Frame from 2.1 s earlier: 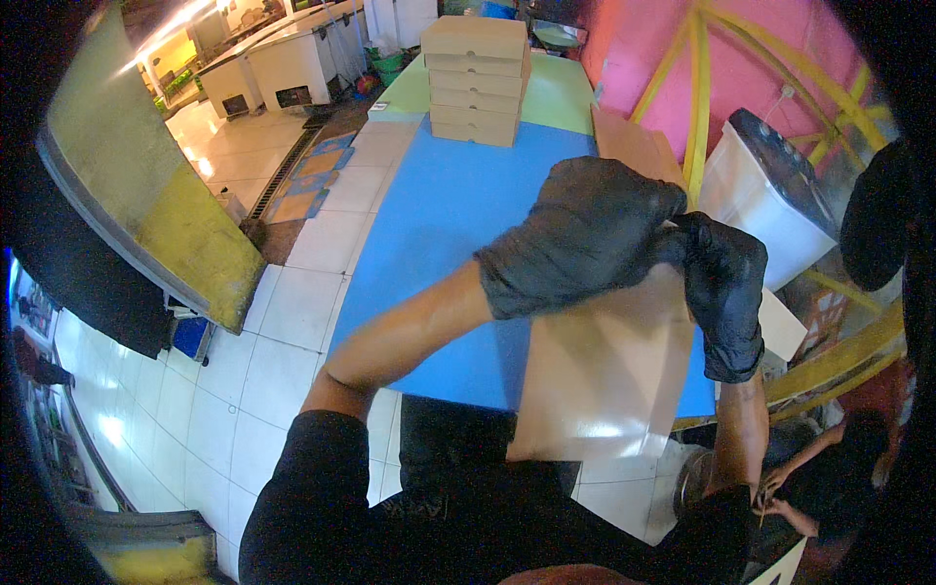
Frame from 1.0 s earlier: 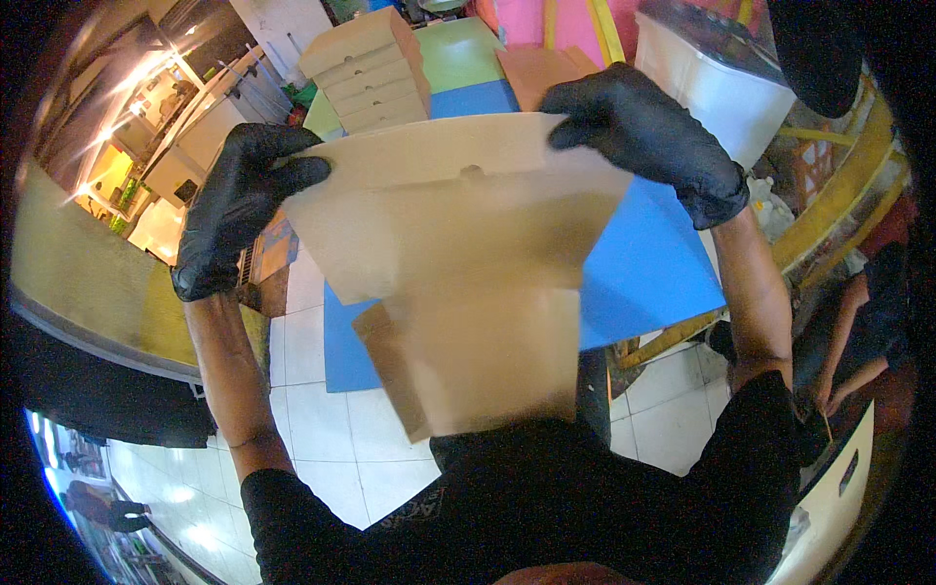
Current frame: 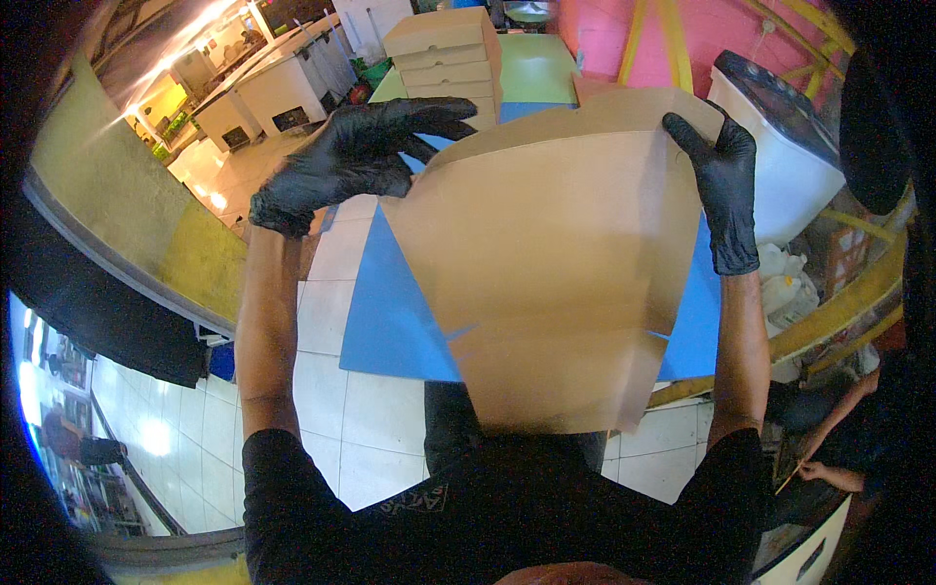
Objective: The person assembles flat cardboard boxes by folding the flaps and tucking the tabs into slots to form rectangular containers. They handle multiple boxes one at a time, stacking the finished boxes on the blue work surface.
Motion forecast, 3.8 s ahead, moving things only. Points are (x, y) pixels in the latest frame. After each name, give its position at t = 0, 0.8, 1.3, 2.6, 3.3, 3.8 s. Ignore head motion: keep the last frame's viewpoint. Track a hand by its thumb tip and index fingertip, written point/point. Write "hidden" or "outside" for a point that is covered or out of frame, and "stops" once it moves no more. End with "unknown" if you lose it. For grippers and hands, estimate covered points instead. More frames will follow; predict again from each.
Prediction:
brown cardboard box blank: (548, 271) (564, 255) (565, 256) (563, 241) (555, 214) (544, 249)
left hand: (417, 179)/(456, 112) (439, 91)/(427, 73) (446, 96)/(462, 97) (484, 172)/(486, 164) (455, 181)/(466, 180) (478, 216)/(478, 224)
right hand: (670, 119)/(672, 109) (693, 130)/(674, 103) (688, 128)/(666, 115) (645, 154)/(636, 158) (636, 172)/(644, 179) (630, 221)/(619, 217)

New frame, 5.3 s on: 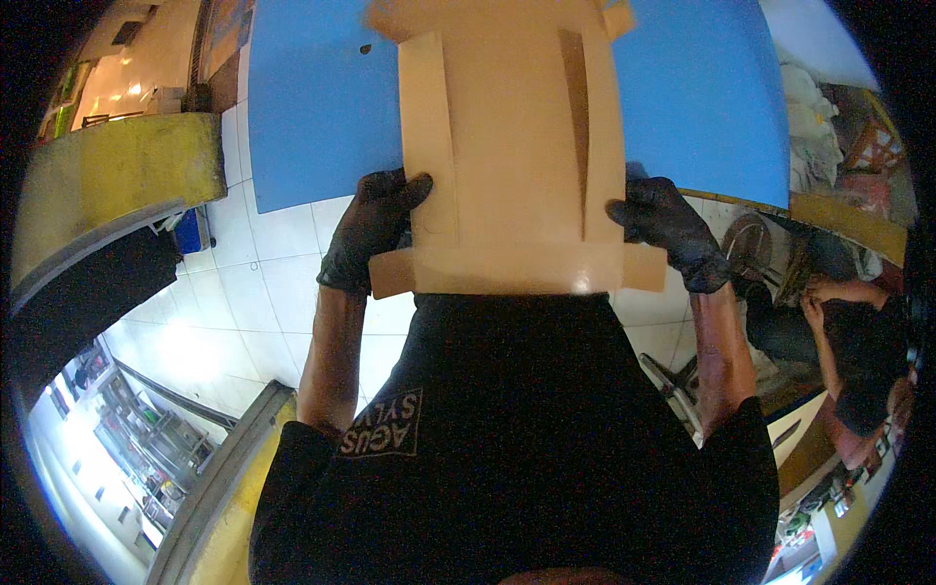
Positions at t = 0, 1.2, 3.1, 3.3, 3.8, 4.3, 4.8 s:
brown cardboard box blank: (512, 102) (527, 116) outside outside outside (688, 37) outside
left hand: (431, 192)/(427, 189) (445, 229)/(441, 253) unknown
right hand: (610, 200)/(605, 194) (629, 273)/(622, 250) unknown

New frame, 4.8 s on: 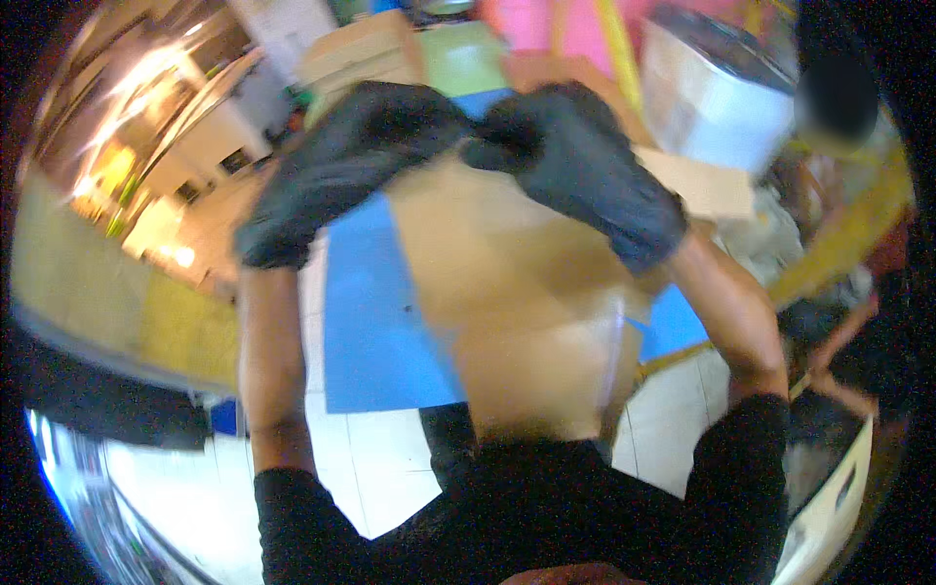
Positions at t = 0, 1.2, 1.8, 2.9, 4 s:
brown cardboard box blank: (519, 278) (484, 312) (511, 297) (486, 282) (484, 286)
left hand: (436, 136)/(455, 110) (384, 199)/(382, 179) (330, 170)/(324, 160) (572, 316)/(571, 286) (564, 258)/(558, 217)
right hand: (489, 154)/(495, 144) (576, 179)/(571, 164) (630, 162)/(623, 128) (646, 317)/(640, 282) (625, 227)/(620, 212)

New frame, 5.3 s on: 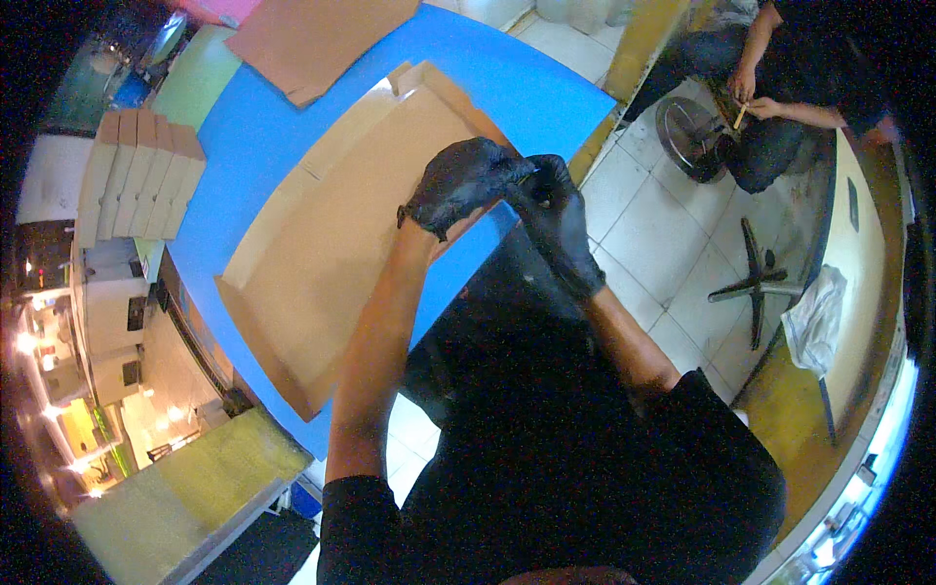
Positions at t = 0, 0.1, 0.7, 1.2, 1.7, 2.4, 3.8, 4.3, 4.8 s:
brown cardboard box blank: (358, 227) (354, 226) (359, 213) (363, 216) (360, 229) (373, 261) (308, 273) stops
left hand: (526, 175)/(512, 174) (531, 178)/(510, 176) (522, 173)/(506, 175) (514, 160)/(511, 156) (519, 172)/(518, 174) (522, 263)/(529, 249) (418, 326)/(413, 331) stops
right hand: (508, 188)/(521, 161) (510, 190)/(524, 161) (515, 202)/(525, 176) (535, 186)/(534, 172) (529, 178)/(535, 161) (529, 132)/(541, 93) (441, 301)/(426, 282) (433, 314)/(421, 284) (429, 315)/(420, 286)

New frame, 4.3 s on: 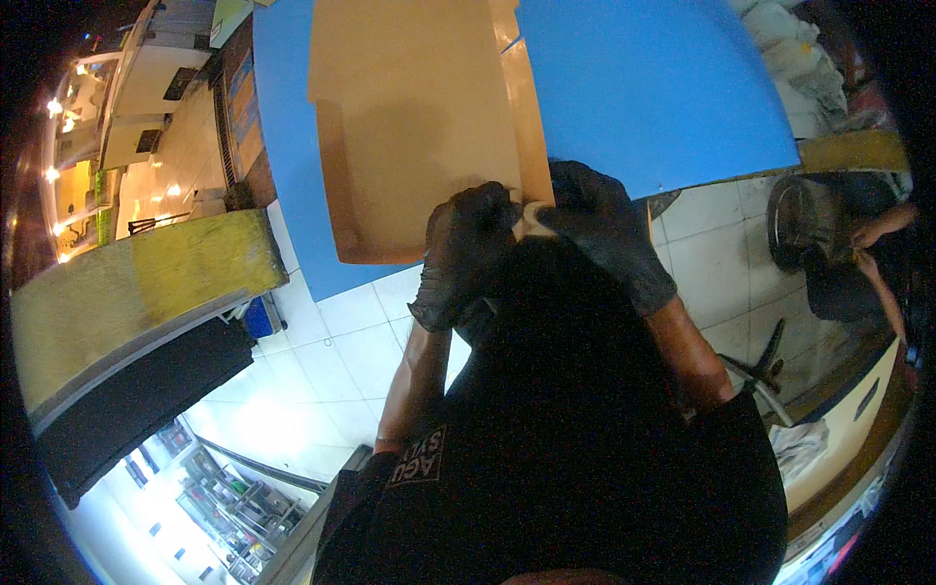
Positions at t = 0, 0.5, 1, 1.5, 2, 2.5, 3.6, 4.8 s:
brown cardboard box blank: (420, 95) (420, 92) (417, 92) (398, 80) (390, 143) (389, 151) (457, 141) (466, 135)
left hand: (511, 209)/(505, 208) (509, 217)/(503, 210) (518, 221)/(510, 212) (489, 211)/(481, 205) (318, 325)/(321, 312) (515, 214)/(527, 188) (650, 158)/(640, 152) (652, 141)/(638, 150)
right hand: (541, 211)/(540, 173) (536, 209)/(539, 175) (536, 204)/(539, 166) (534, 218)/(521, 178) (606, 98)/(585, 53) (618, 189)/(591, 161) (639, 163)/(661, 145) (654, 168)/(669, 153)

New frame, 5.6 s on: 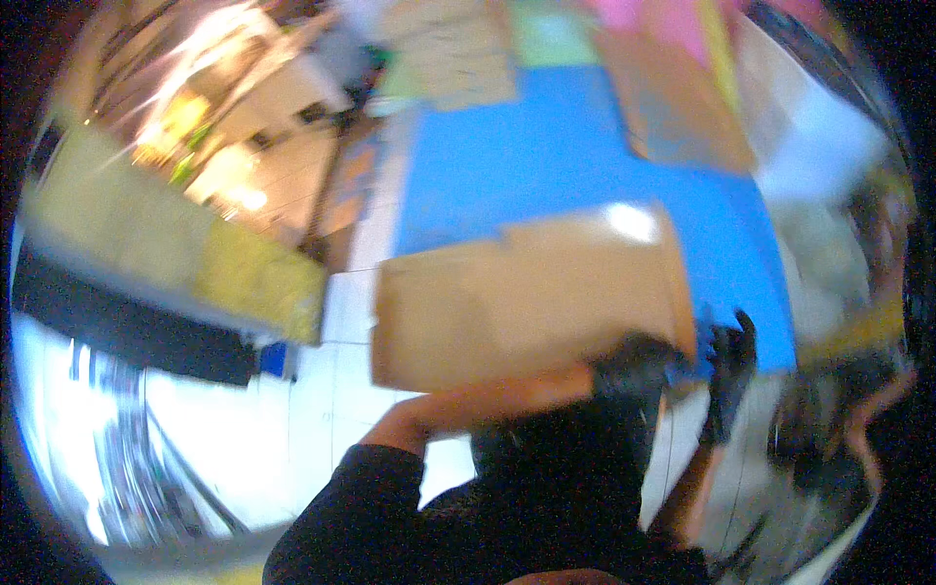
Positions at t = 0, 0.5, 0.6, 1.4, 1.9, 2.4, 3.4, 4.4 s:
brown cardboard box blank: (526, 300) (601, 249) (582, 240) (562, 252) (559, 253) (562, 252) (576, 271) (575, 314)
left hand: (671, 382)/(664, 376) (614, 399)/(617, 390) (637, 387)/(636, 381) (601, 371)/(582, 374) (574, 369)/(564, 369) (579, 370)/(572, 362) (509, 276)/(488, 258) (519, 295)/(510, 292)
right hand: (719, 334)/(737, 311) (693, 355)/(697, 338) (668, 356)/(671, 342) (612, 361)/(619, 346) (600, 368)/(613, 343) (601, 366)/(613, 345) (655, 357)/(667, 327) (638, 286)/(646, 291)

